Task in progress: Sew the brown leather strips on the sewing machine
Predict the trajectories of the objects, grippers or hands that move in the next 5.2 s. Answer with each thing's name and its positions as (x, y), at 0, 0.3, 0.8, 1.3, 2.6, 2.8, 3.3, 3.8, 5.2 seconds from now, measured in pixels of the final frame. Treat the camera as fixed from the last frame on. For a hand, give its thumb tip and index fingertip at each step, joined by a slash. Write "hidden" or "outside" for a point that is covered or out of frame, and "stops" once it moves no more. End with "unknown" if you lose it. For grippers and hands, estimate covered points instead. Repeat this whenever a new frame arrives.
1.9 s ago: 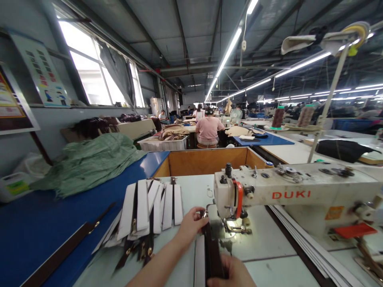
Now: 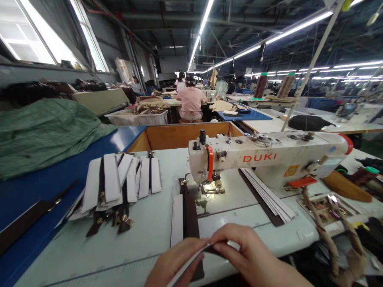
brown zipper panel with white-backed strip: (184, 223) (188, 236) (182, 241) (186, 239) (190, 238) (190, 238) (190, 238) (191, 238) (192, 241)
brown leather strip with white backing: (193, 259) (176, 248) (187, 242) (194, 245) (200, 239) (200, 239) (200, 238) (200, 238) (201, 241)
left hand: (191, 265)/(204, 243) (171, 227)/(184, 211) (180, 224)/(191, 211) (185, 225)/(197, 211) (190, 228)/(204, 212) stops
right hand: (216, 243)/(208, 245) (199, 251)/(190, 226) (198, 283)/(188, 242) (199, 240)/(196, 229) (204, 247)/(201, 236) (204, 248)/(201, 236) (204, 249)/(201, 237) (203, 249)/(202, 237) (205, 240)/(199, 232)

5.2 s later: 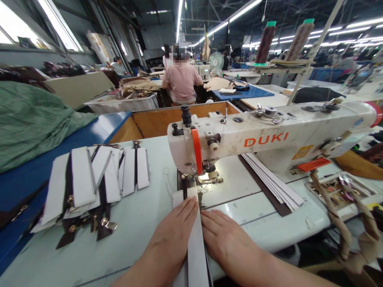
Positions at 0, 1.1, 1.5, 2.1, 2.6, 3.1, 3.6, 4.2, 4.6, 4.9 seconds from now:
brown zipper panel with white-backed strip: (187, 238) (189, 221) (190, 214) (192, 221) (193, 217) (195, 216) (193, 217) (190, 215) (190, 203) (189, 185)
brown leather strip with white backing: (196, 241) (196, 222) (197, 215) (201, 223) (202, 218) (204, 217) (202, 217) (198, 215) (198, 203) (196, 186)
left hand: (186, 228)/(200, 206) (193, 203)/(201, 193) (193, 200)/(200, 190) (196, 213)/(201, 198) (192, 282)/(210, 268) (194, 285)/(214, 269) (201, 286)/(213, 271) (199, 279)/(208, 268) (197, 260)/(206, 251) (191, 230)/(202, 223)
right hand: (201, 239)/(194, 230) (197, 209)/(202, 213) (197, 206)/(201, 210) (206, 215)/(200, 210) (227, 265)/(215, 259) (227, 268)/(216, 259) (224, 269)/(213, 265) (218, 269)/(211, 267) (216, 252)/(211, 252) (209, 223)/(208, 225)

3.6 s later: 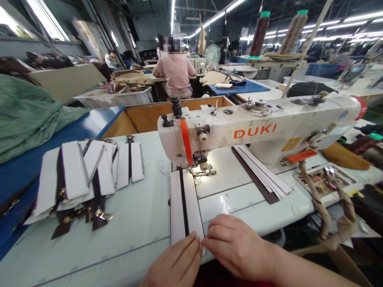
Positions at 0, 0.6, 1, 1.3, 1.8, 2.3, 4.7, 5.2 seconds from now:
brown zipper panel with white-backed strip: (184, 205) (182, 204) (182, 195) (181, 179) (179, 163) (173, 159) (103, 178) (103, 178)
brown leather strip with white backing: (191, 205) (190, 204) (190, 195) (189, 181) (188, 171) (182, 170) (115, 175) (115, 175)
brown zipper panel with gold pull: outside outside hidden hidden hidden hidden outside (90, 279)
left hand: (192, 267)/(204, 254) (190, 261)/(199, 252) (189, 245)/(197, 238) (183, 219)/(195, 212) (183, 186)/(190, 182) (177, 186)/(186, 182) outside (97, 267)/(123, 230)
right hand: (213, 252)/(204, 249) (208, 252)/(202, 251) (207, 237)/(202, 238) (201, 212)/(200, 214) (195, 188)/(192, 184) (198, 187)/(196, 188) unknown

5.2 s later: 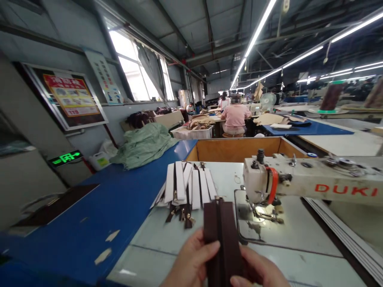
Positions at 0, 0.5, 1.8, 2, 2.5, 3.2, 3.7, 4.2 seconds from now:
brown zipper panel with gold pull: (222, 247) (241, 251) (243, 239) stops
small white label: hidden (218, 260) (212, 251) (219, 261) (222, 274) (236, 282) outside (268, 281)
left hand: (219, 244)/(221, 230) (224, 267)/(217, 272) (220, 257)/(213, 246) (226, 271)/(223, 260) (218, 273)/(215, 266) outside outside outside/(261, 286)

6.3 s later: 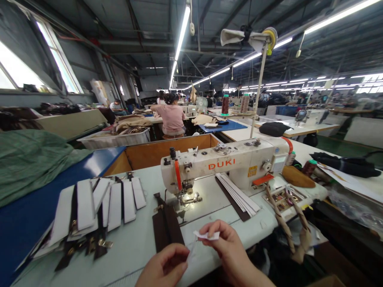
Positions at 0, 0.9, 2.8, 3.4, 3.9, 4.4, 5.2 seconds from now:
small white label: (206, 236) (189, 259) (319, 214) hidden hidden hidden hidden
left hand: (189, 263)/(190, 261) (189, 243)/(191, 250) unknown
right hand: (205, 238)/(210, 240) (208, 260)/(195, 262) (327, 207)/(326, 204) (322, 204)/(323, 201) (256, 208)/(251, 203) (241, 197)/(241, 194) (236, 193)/(239, 192)

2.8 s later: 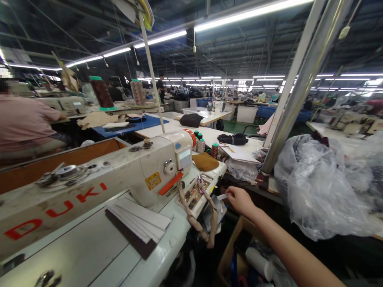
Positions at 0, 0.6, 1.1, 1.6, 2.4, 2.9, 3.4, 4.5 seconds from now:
brown leather strip with white backing: hidden hidden hidden hidden (137, 222) outside outside hidden
right hand: (225, 189)/(225, 185) (222, 188)/(223, 184) (154, 246)/(152, 237) (146, 229)/(148, 223) (140, 227)/(146, 220) unknown

